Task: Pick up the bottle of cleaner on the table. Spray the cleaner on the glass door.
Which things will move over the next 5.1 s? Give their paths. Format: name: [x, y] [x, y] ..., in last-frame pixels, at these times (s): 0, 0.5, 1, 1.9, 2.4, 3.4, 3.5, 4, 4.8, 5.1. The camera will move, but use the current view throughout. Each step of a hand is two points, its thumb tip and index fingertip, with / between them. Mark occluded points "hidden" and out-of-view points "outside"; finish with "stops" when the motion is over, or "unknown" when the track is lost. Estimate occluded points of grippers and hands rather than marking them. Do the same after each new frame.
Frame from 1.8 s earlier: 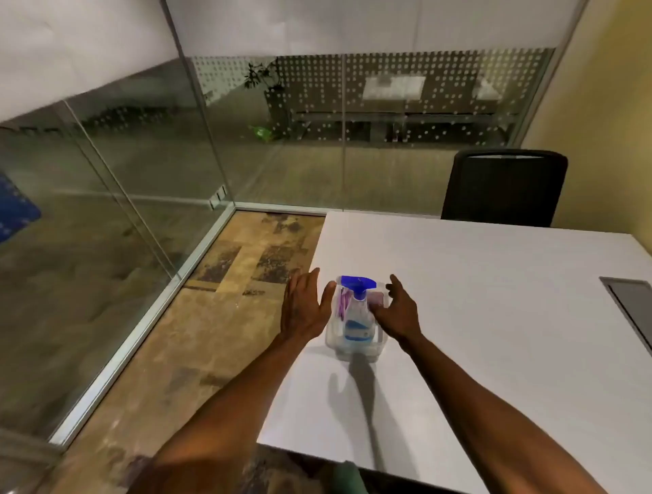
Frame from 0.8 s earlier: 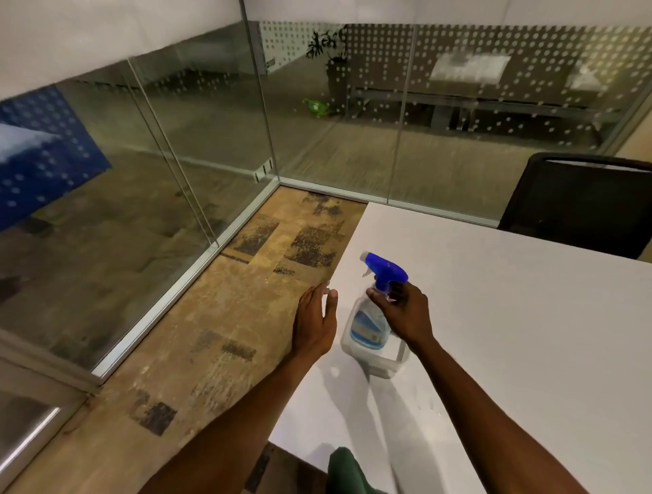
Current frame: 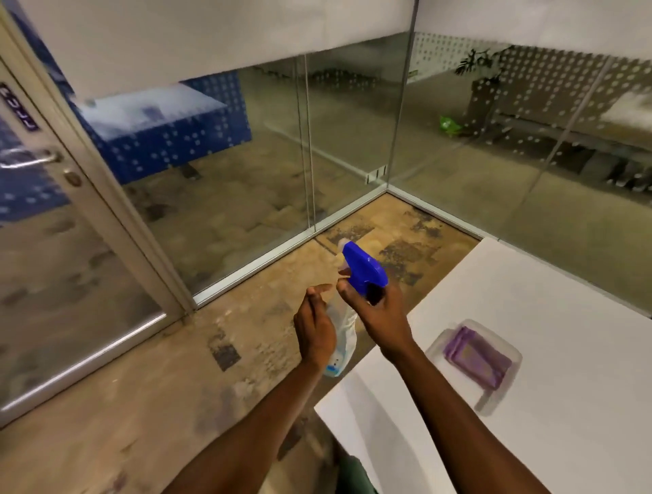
clear spray bottle with blue trigger head: [348, 314] [195, 325] [4, 365] outside outside outside outside outside outside outside
left hand: [313, 290]/[332, 289] [176, 307]/[191, 296] outside/[28, 348] outside outside outside outside outside outside outside
right hand: [339, 283]/[347, 263] [139, 281]/[152, 288] outside outside outside outside outside outside outside outside

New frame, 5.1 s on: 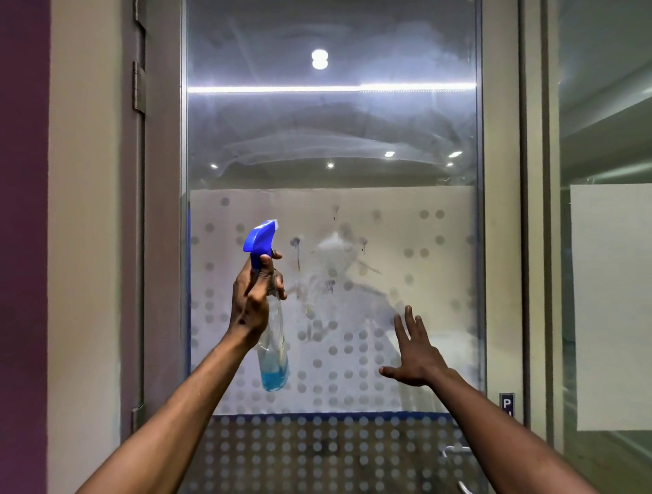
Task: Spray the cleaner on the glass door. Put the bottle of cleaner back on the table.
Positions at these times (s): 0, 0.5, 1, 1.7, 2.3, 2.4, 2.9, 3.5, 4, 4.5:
clear spray bottle with blue trigger head: [269, 311] [292, 328] [308, 336] [280, 361] [274, 470] [283, 487] outside outside hidden hidden
left hand: [262, 252]/[280, 259] [298, 266]/[311, 280] [317, 275]/[331, 293] [289, 301]/[302, 298] [273, 396]/[293, 390] [282, 413]/[302, 405] outside/[368, 489] outside unknown
right hand: [380, 369]/[398, 311] [377, 371]/[396, 313] [378, 371]/[397, 313] [373, 374]/[394, 319] [319, 461]/[340, 427] [317, 479]/[330, 447] outside outside unknown

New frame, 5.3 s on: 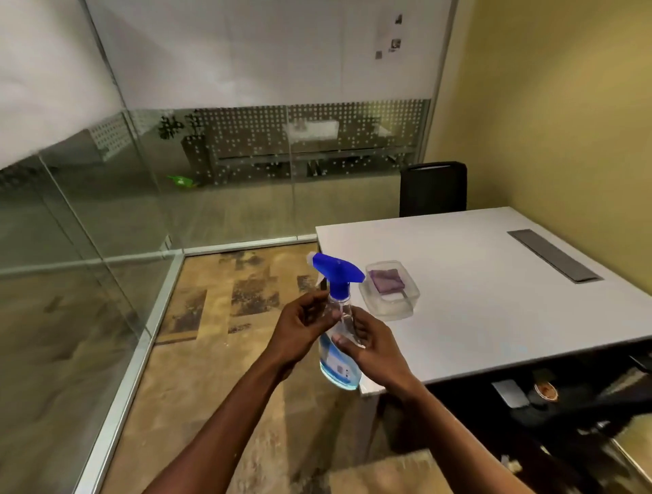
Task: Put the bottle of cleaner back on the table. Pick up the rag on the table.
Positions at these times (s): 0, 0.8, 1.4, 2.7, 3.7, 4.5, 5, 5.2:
clear spray bottle with blue trigger head: [339, 328] [454, 279] [455, 257] [439, 266] stops
purple rag: [386, 281] [386, 281] [386, 281] [386, 281] [384, 278] [392, 254] [391, 254] [386, 253]
left hand: [338, 314]/[333, 292] [457, 261]/[447, 250] [449, 254]/[445, 246] [433, 262]/[426, 257] [388, 277]/[384, 272] [389, 262]/[380, 258] [393, 243]/[379, 241] [387, 242]/[375, 247]
right hand: [332, 328]/[337, 304] [450, 281]/[453, 265] [451, 260]/[456, 251] [438, 270]/[441, 264] [394, 278]/[390, 279] [404, 236]/[396, 250] [396, 229]/[400, 229] [393, 225]/[396, 225]

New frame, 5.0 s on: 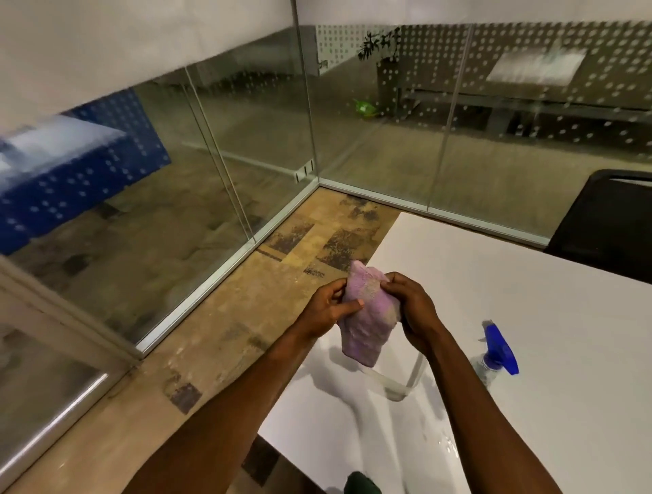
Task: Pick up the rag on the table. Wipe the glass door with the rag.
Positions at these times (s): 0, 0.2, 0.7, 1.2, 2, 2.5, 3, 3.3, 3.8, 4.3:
purple rag: [368, 314] [346, 310] [222, 344] [40, 420] outside outside outside outside outside outside
left hand: [362, 303]/[359, 285] [331, 300]/[333, 293] [193, 341]/[205, 317] outside outside outside outside outside outside outside
right hand: [381, 285]/[379, 289] [362, 278]/[359, 283] [255, 305]/[251, 308] [30, 409]/[29, 399] outside outside outside outside outside outside

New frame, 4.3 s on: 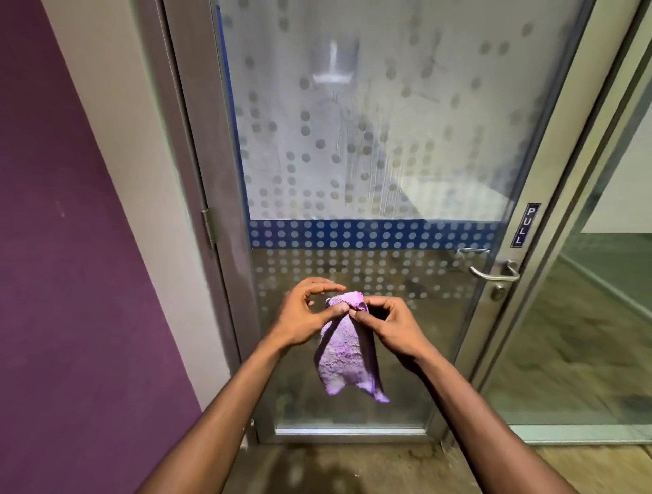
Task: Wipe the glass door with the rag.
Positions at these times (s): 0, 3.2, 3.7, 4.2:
purple rag: [349, 348] [396, 196] [409, 157] [353, 158]
left hand: [347, 306]/[346, 286] [321, 170]/[294, 140] [321, 140]/[299, 102] [324, 100]/[297, 65]
right hand: [351, 312]/[342, 304] [387, 177]/[429, 183] [388, 140]/[439, 139] [332, 176]/[343, 129]

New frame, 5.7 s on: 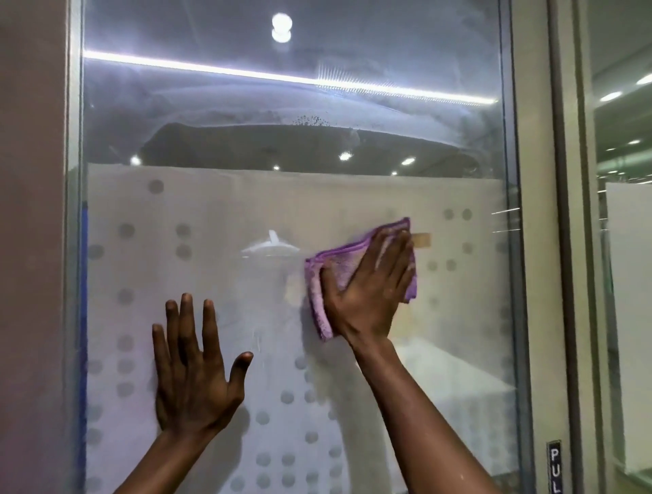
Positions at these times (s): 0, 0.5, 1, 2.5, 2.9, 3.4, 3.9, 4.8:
purple rag: [360, 277] [378, 237] [205, 314] [200, 402] [171, 215] [131, 192] [172, 276] [424, 330]
left hand: [245, 346]/[203, 302] [248, 348]/[206, 301] [184, 365]/[137, 302] [153, 333]/[119, 267] [142, 319]/[92, 268] [139, 321]/[85, 274] [138, 352]/[98, 301] [243, 348]/[211, 291]
right hand: [329, 262]/[385, 235] [339, 234]/[392, 187] [161, 350]/[171, 274] [147, 410]/[224, 349] [114, 225]/[167, 161] [85, 202]/[98, 142] [121, 289]/[165, 229] [403, 301]/[455, 302]

